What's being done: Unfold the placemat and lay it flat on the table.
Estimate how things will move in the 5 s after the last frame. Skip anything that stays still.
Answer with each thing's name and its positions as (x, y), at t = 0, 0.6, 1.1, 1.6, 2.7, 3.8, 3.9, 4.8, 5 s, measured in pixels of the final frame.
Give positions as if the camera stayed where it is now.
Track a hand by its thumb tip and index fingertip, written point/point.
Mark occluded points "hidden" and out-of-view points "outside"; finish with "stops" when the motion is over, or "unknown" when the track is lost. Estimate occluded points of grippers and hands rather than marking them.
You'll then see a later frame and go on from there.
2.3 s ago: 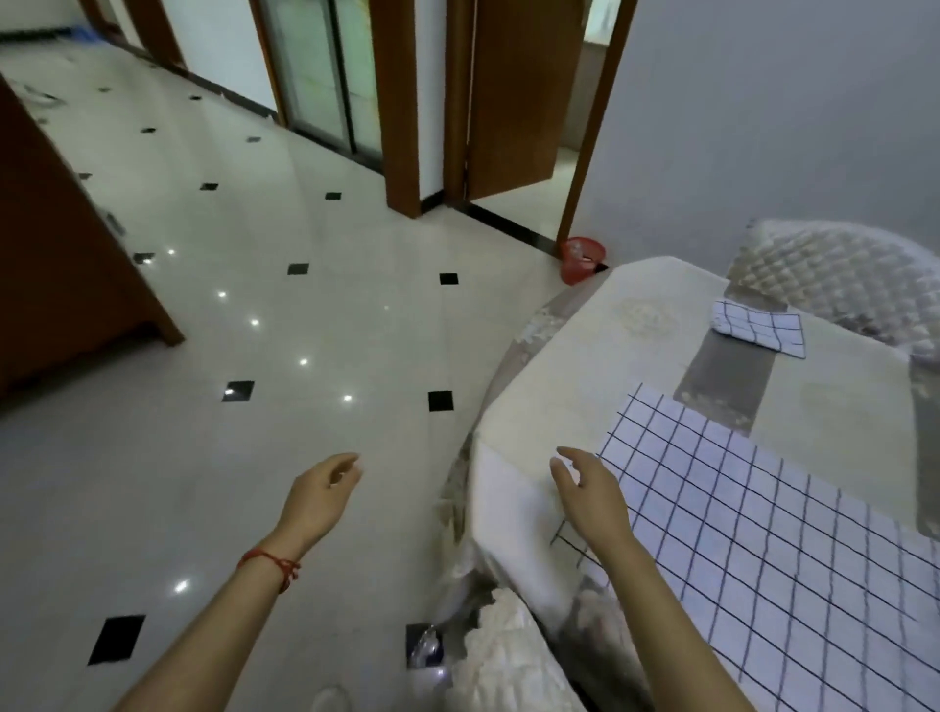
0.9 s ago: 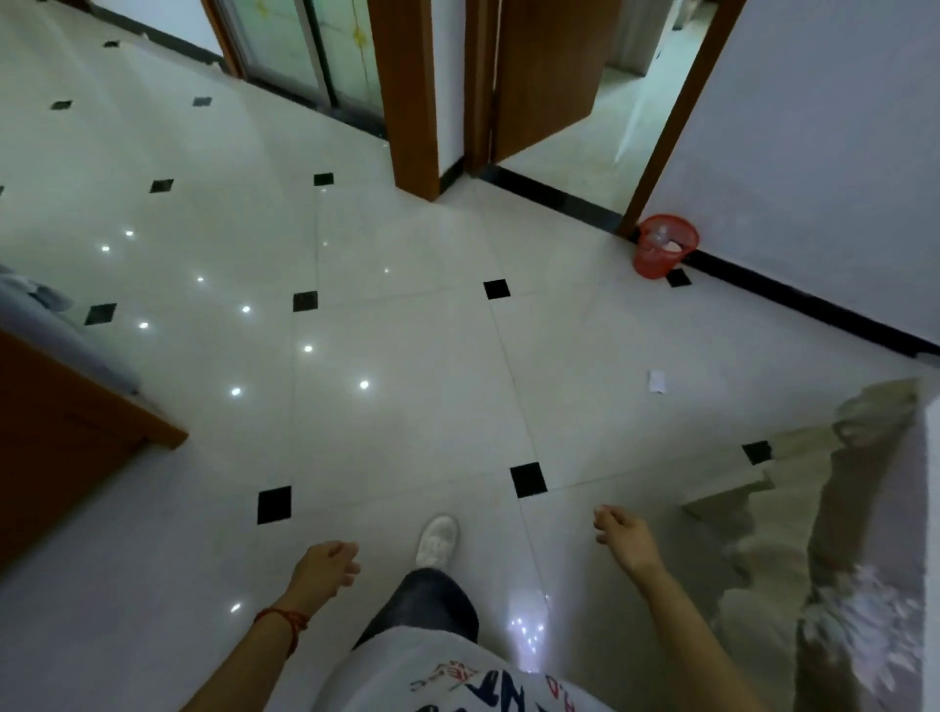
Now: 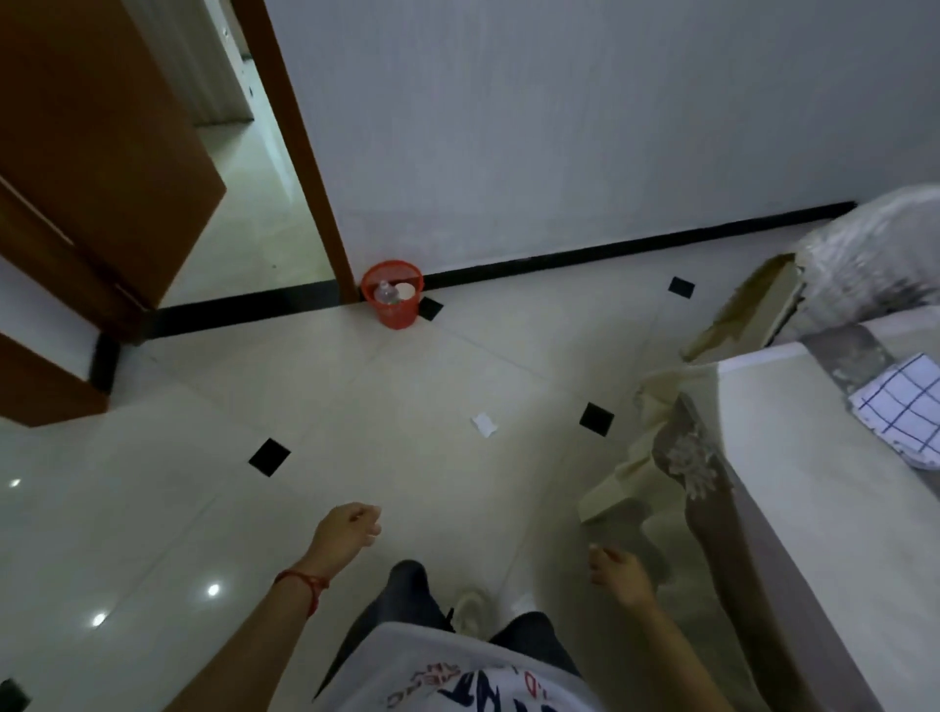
white grid-pattern placemat: (903, 411) (903, 411) (903, 411) (903, 411) outside outside outside outside outside
left hand: (376, 510)/(381, 521) (446, 324)/(445, 334) (611, 292)/(609, 302) (839, 312)/(845, 321) outside outside outside outside outside
right hand: (589, 554)/(585, 573) (597, 412)/(587, 427) (674, 388)/(660, 387) (887, 411)/(890, 411) outside outside outside outside outside

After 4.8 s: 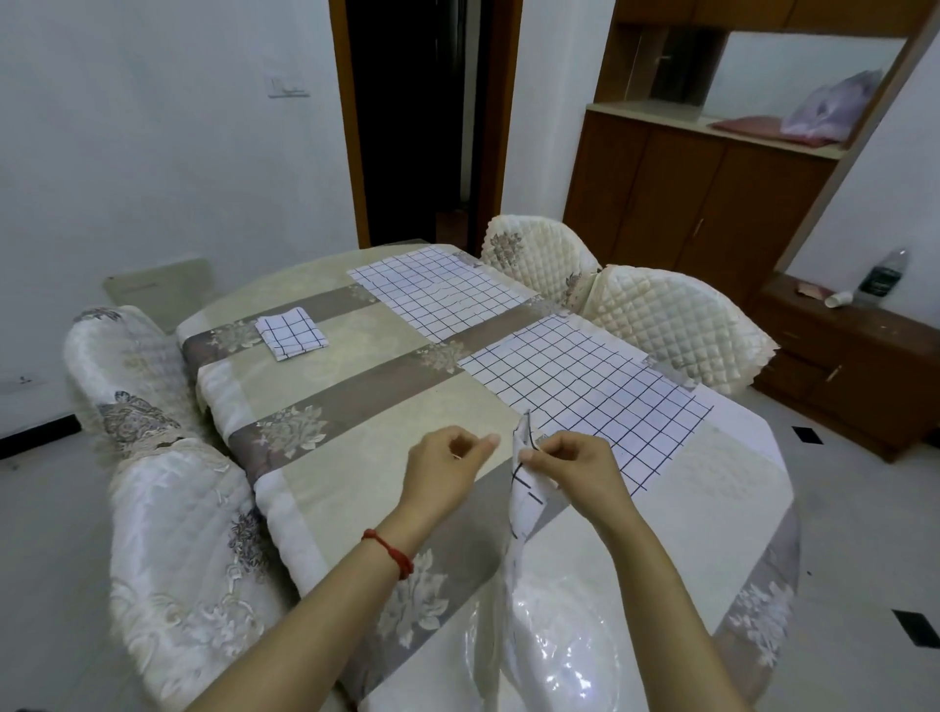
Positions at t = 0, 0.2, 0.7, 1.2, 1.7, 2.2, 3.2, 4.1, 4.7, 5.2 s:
white grid-pattern placemat: (523, 499) (512, 546) (497, 511) (514, 529) (495, 468) (517, 544) (531, 508) (467, 360) (466, 444) (427, 461)
left hand: (494, 432)/(482, 453) (511, 445)/(507, 472) (400, 432)/(406, 445) (528, 443)/(527, 447) (433, 362)/(435, 360) (522, 421)/(523, 457) (432, 404)/(431, 414) (379, 260)/(379, 264) (338, 389)/(344, 386) (327, 409)/(333, 411)
right hand: (517, 451)/(531, 463) (492, 471)/(510, 477) (574, 440)/(577, 443) (525, 439)/(529, 443) (594, 458)/(597, 478) (526, 445)/(551, 471) (588, 414)/(591, 435) (646, 376)/(644, 388) (592, 586)/(582, 551) (502, 631)/(503, 599)

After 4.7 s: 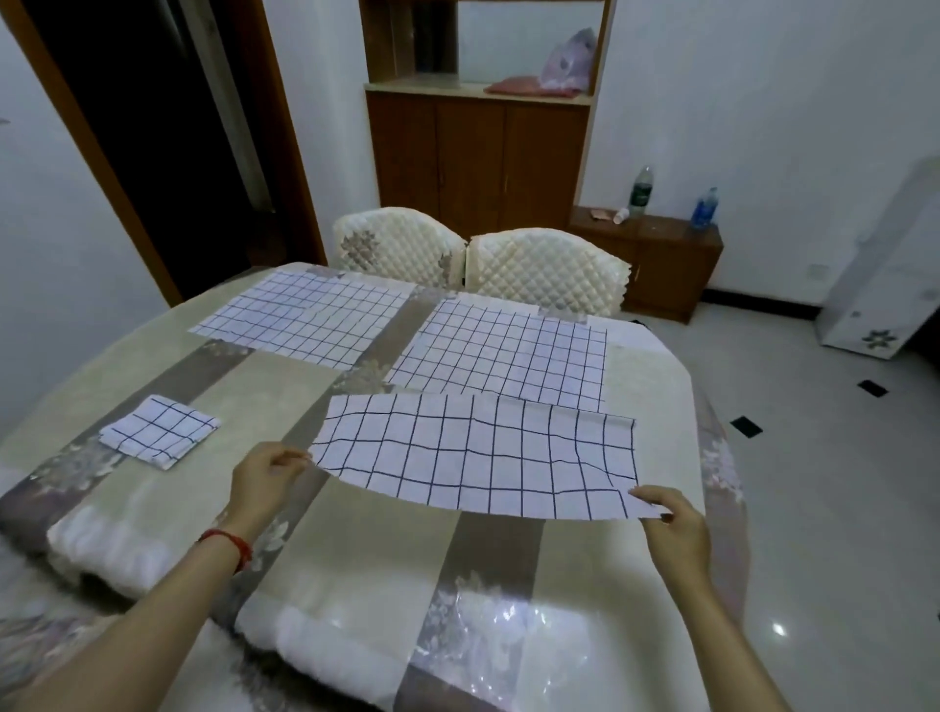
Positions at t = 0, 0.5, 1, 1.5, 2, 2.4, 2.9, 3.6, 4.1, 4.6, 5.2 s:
white grid-pattern placemat: (482, 452) (444, 491) (444, 506) (447, 514) stops
left hand: (302, 464)/(308, 458) (288, 493)/(294, 490) (278, 537)/(286, 532) (312, 502)/(323, 493) (424, 483)/(422, 458) (412, 495)/(412, 460) (423, 494)/(421, 458) (443, 503)/(441, 468) (444, 508)/(440, 467) (398, 468)/(375, 445) (417, 452)/(401, 426)
right hand: (644, 515)/(628, 491) (585, 597)/(572, 570) (586, 636)/(578, 610) (573, 568)/(574, 550) (487, 508)/(514, 483) (481, 518)/(511, 488) (464, 503)/(488, 470) (454, 502)/(468, 471) (488, 509)/(513, 481) (474, 513)/(497, 482) (475, 513)/(496, 482)

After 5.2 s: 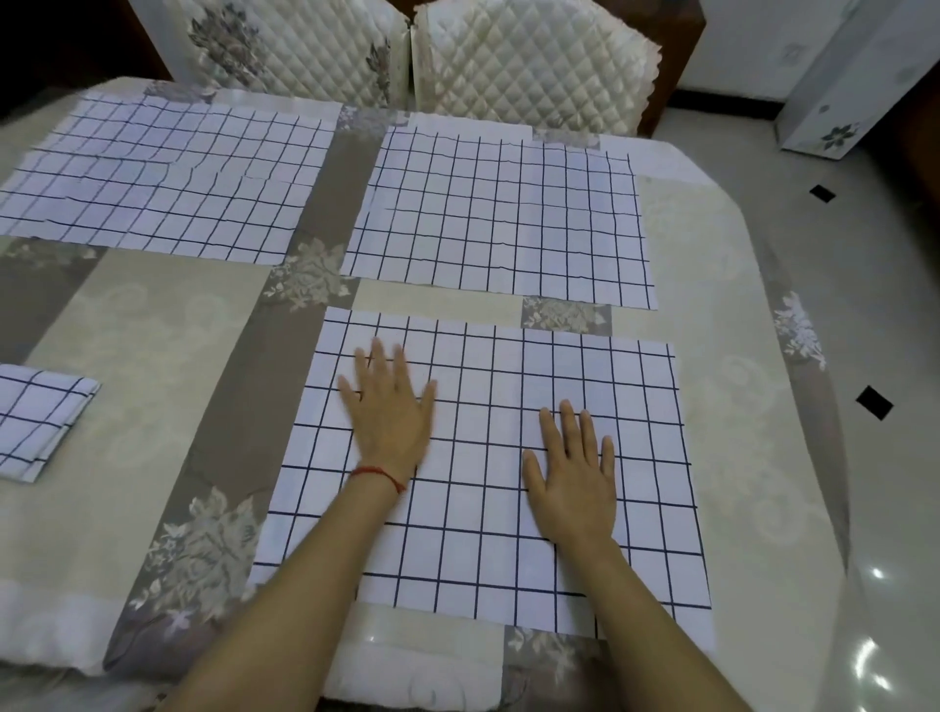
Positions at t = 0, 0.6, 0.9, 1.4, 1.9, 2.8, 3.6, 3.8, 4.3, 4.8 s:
white grid-pattern placemat: (29, 420) (29, 420) (29, 420) (29, 420) (29, 420) outside outside outside outside outside
left hand: (429, 381)/(395, 345) (445, 480)/(424, 423) (444, 481)/(423, 425) (347, 479)/(331, 433) outside outside outside outside outside outside
right hand: (530, 449)/(550, 404) (502, 464)/(520, 415) (559, 503)/(582, 456) (488, 487)/(508, 440) (65, 463)/(100, 427) outside outside outside outside outside

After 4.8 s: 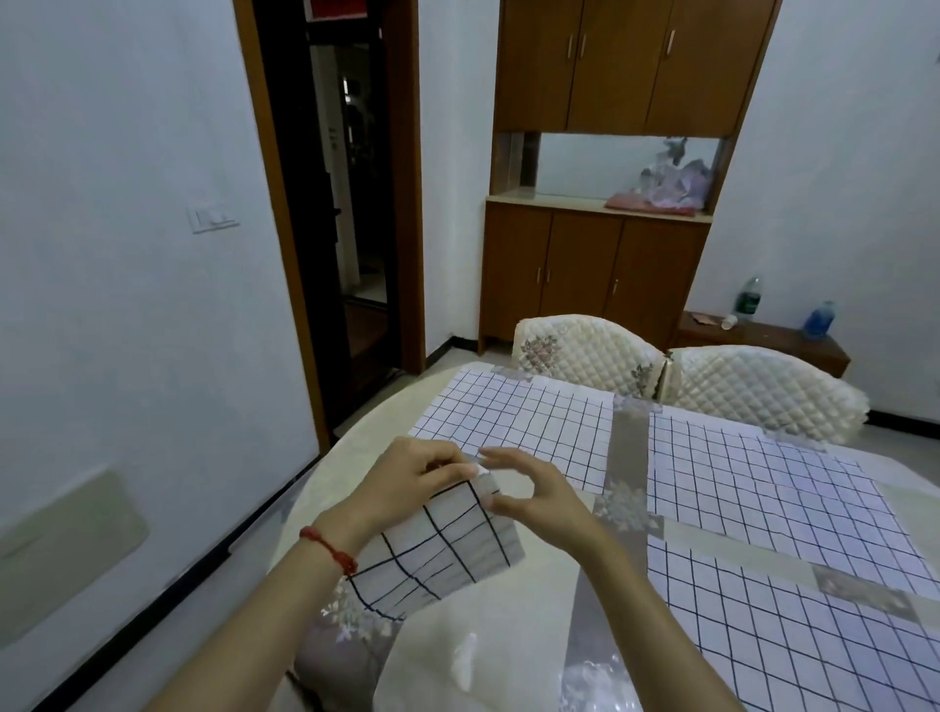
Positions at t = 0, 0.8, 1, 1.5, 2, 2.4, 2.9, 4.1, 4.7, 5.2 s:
white grid-pattern placemat: (436, 546) (499, 536) (527, 574) (527, 569) (526, 553) (487, 501) (500, 525) (538, 566) (500, 471) (473, 398)
left hand: (478, 464)/(479, 477) (425, 454)/(418, 444) (499, 474)/(496, 498) (462, 482)/(467, 493) (513, 487)/(512, 485) (458, 445)/(458, 454) (471, 427)/(449, 451) (499, 460)/(499, 472) (417, 374)/(418, 379) (381, 342)/(384, 341)
right hand: (479, 499)/(470, 456) (513, 474)/(525, 496) (489, 495)/(512, 510) (511, 511)/(525, 513) (504, 482)/(505, 485) (557, 476)/(569, 499) (539, 487)/(582, 493) (535, 475)/(544, 481) (593, 380)/(596, 392) (619, 402)/(617, 405)

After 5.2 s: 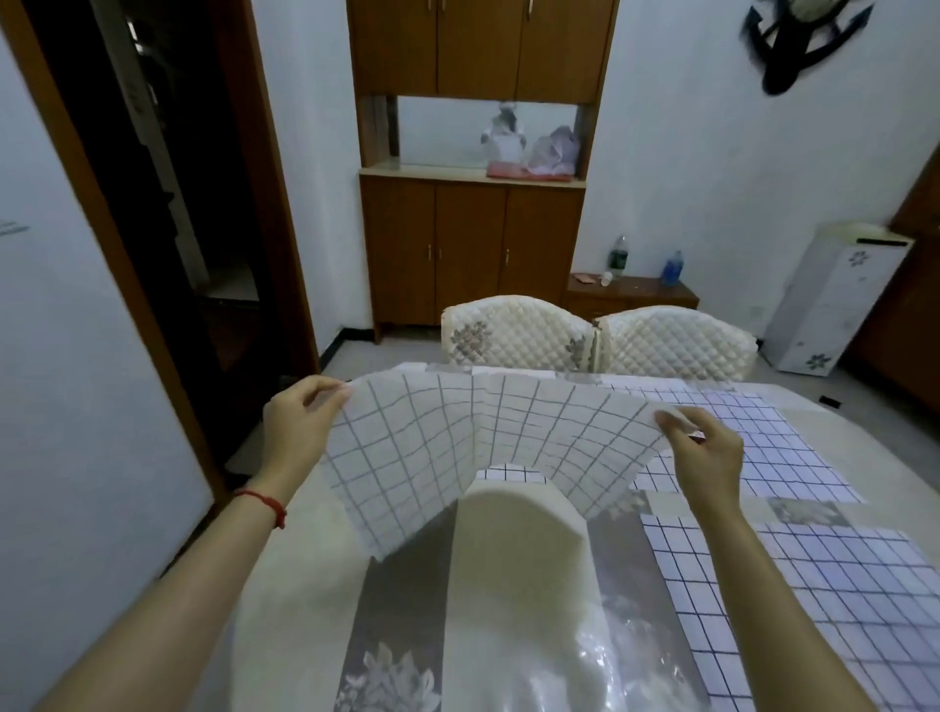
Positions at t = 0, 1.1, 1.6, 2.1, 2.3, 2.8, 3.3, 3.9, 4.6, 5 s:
white grid-pattern placemat: (488, 437) (476, 594) stops
left hand: (346, 387)/(349, 385) outside/(331, 704) outside (460, 611)/(458, 575) (469, 618)/(455, 572) (469, 622)/(445, 577) (500, 594)/(478, 550) (505, 601)/(482, 554) (493, 594)/(466, 552) (514, 574)/(495, 536)
right hand: (655, 410)/(652, 413) (647, 710)/(634, 704) outside (523, 611)/(530, 573) (527, 620)/(541, 578) (534, 627)/(547, 584) (535, 631)/(548, 586) (550, 585)/(561, 551) (560, 608)/(571, 575) (560, 608)/(572, 575)

